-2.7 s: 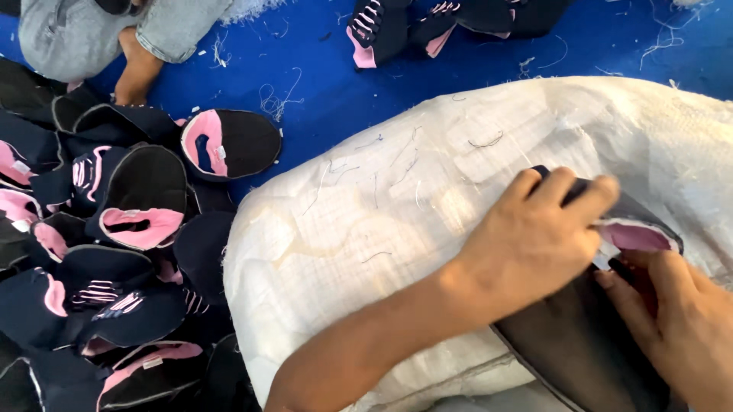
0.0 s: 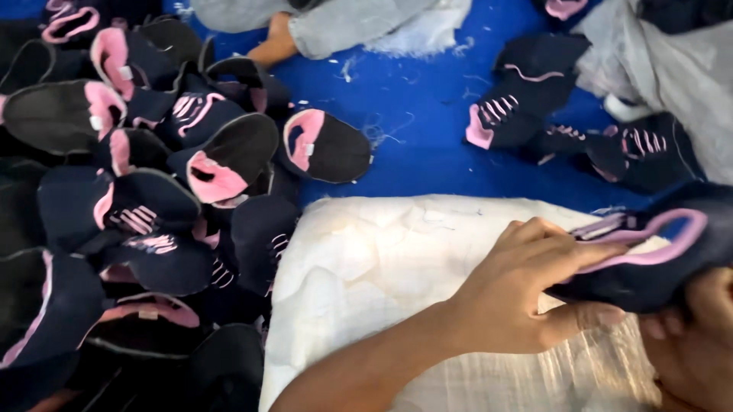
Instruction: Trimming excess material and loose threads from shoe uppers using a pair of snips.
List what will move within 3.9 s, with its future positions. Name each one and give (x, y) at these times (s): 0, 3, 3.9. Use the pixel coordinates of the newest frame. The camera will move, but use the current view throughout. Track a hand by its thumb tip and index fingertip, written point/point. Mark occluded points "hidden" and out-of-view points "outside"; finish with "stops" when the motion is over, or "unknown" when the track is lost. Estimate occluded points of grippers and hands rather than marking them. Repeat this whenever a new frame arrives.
navy shoe upper with pink lining: (653, 254) (568, 212) (576, 224)
left hand: (613, 325)/(616, 257) (513, 207)/(509, 182) (551, 301)/(553, 251)
right hand: (700, 258)/(696, 263) (720, 233)/(665, 198) (701, 246)/(641, 207)

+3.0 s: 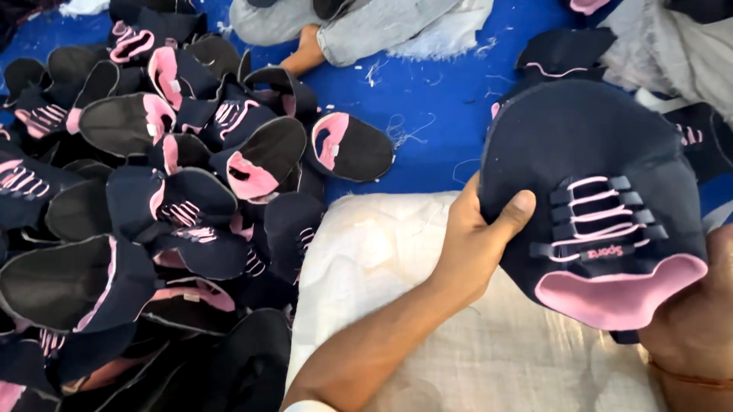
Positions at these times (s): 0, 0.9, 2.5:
navy shoe upper with pink lining: (590, 200) (599, 213) outside
left hand: (528, 195)/(526, 170) (567, 290)/(573, 240) (521, 245)/(526, 224)
right hand: outside/(701, 183) outside/(677, 195) outside

